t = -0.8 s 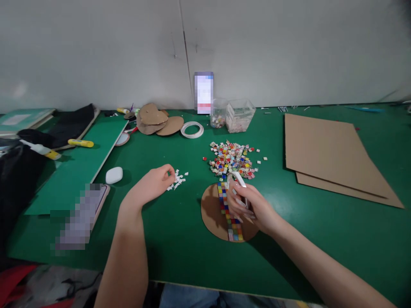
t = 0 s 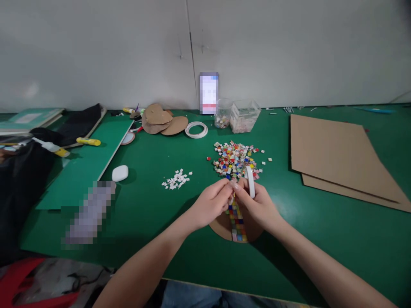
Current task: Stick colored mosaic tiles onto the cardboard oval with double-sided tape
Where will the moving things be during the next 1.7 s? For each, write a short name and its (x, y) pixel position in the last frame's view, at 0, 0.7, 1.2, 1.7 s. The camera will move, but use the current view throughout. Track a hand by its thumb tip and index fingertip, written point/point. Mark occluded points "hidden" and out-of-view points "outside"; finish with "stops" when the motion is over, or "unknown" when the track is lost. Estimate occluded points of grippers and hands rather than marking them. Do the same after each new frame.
small pale mosaic tile: (232, 183) (232, 181) (224, 203) hidden
left hand: (234, 184)/(229, 198) (232, 182)/(225, 196) (223, 202)/(220, 218) (223, 210)/(225, 220)
right hand: (233, 185)/(243, 199) (236, 183)/(242, 199) (235, 179)/(236, 195) (239, 176)/(236, 192)

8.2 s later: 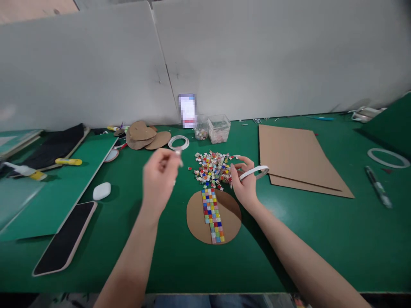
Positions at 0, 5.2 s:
white double-sided tape roll: (253, 173) (143, 277)
right hand: (232, 169)/(236, 159) (148, 307)/outside

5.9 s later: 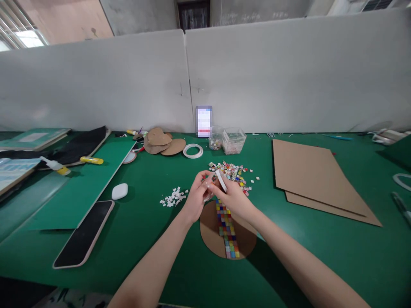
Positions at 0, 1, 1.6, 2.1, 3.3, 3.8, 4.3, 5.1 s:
white double-sided tape roll: (220, 181) (225, 178) (226, 177) (229, 175) (235, 182) (235, 186) (226, 185) (223, 182)
left hand: (214, 180)/(212, 177) (212, 178)/(211, 176) (208, 178)/(213, 179) (213, 184)/(214, 187) (214, 186)/(215, 186) (212, 182)/(212, 186) (227, 192)/(220, 199) (209, 176)/(210, 173)
right hand: (210, 184)/(218, 192) (218, 174)/(223, 194) (218, 175)/(221, 191) (221, 171)/(226, 186) (229, 182)/(229, 195) (229, 184)/(227, 197) (219, 188)/(223, 198) (220, 188)/(215, 202)

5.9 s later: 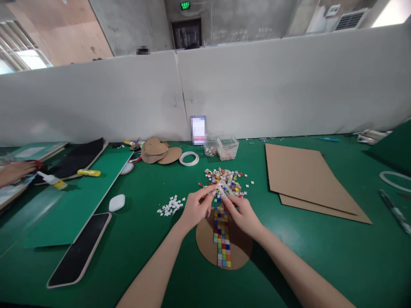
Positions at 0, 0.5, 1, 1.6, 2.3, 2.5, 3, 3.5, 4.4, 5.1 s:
white double-sided tape roll: (221, 192) (212, 198) (213, 197) (213, 196) (214, 196) (213, 196) (214, 197) (213, 197) (214, 204) (235, 203)
left hand: (214, 194)/(220, 186) (205, 183)/(206, 191) (204, 182)/(213, 194) (206, 184)/(212, 194) (207, 185)/(213, 194) (208, 186)/(213, 193) (210, 187)/(213, 193) (208, 185)/(212, 195) (209, 185)/(204, 181) (216, 191)/(218, 187)
right hand: (223, 200)/(229, 213) (221, 205)/(228, 218) (223, 204)/(231, 217) (222, 205)/(232, 218) (223, 204)/(233, 217) (223, 204)/(233, 217) (223, 204)/(233, 216) (223, 204)/(233, 217) (217, 212)/(222, 227) (233, 189)/(235, 205)

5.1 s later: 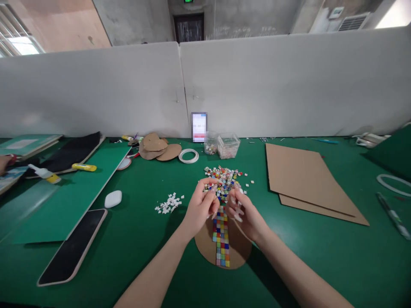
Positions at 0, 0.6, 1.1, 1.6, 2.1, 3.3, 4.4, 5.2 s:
white double-sided tape roll: (236, 202) (233, 205) (232, 202) (238, 192) (237, 192) (240, 196) stops
small white mosaic tile: hidden hidden hidden hidden hidden (230, 206) (229, 204) (225, 198)
left hand: (218, 189)/(219, 185) (231, 201)/(224, 188) (230, 201)/(222, 192) (221, 209)/(220, 213) (220, 211)/(222, 214) (229, 207)/(219, 206) (228, 204)/(221, 205) (226, 198)/(222, 209)
right hand: (235, 188)/(236, 205) (224, 203)/(230, 221) (226, 197)/(232, 218) (226, 194)/(232, 210) (225, 195)/(228, 210) (232, 199)/(235, 219) stops

